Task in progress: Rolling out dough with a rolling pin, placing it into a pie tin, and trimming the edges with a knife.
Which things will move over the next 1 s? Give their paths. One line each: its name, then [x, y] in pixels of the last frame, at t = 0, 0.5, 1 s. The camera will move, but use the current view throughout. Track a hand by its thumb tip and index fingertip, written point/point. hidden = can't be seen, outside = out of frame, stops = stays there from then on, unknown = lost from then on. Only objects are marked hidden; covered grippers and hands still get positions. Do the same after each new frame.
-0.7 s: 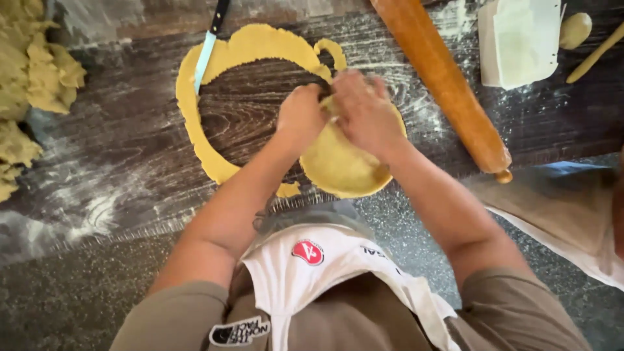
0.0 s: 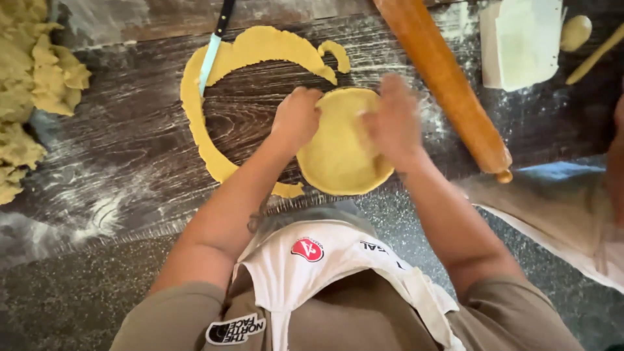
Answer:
left hand: [317, 113]/[318, 100] [310, 144]/[293, 107] [365, 169]/[365, 126]
right hand: [362, 118]/[386, 83] [383, 129]/[391, 91] [406, 209]/[416, 186]

